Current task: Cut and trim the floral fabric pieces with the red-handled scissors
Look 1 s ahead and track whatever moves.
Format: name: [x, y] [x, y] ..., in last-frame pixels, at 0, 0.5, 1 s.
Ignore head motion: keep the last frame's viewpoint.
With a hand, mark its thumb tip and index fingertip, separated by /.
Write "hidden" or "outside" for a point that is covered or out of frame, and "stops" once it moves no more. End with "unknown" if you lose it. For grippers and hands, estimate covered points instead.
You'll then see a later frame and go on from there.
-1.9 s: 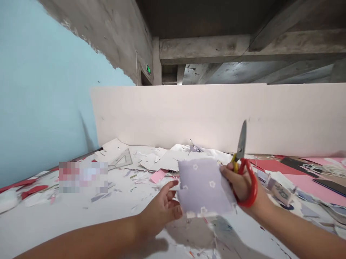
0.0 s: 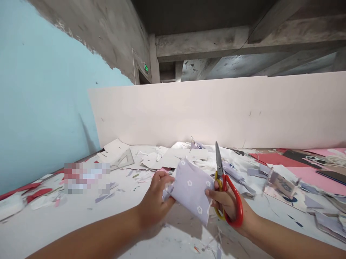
left hand: [173, 193]/[176, 185] [175, 188]/[179, 194] [179, 204]/[184, 205]

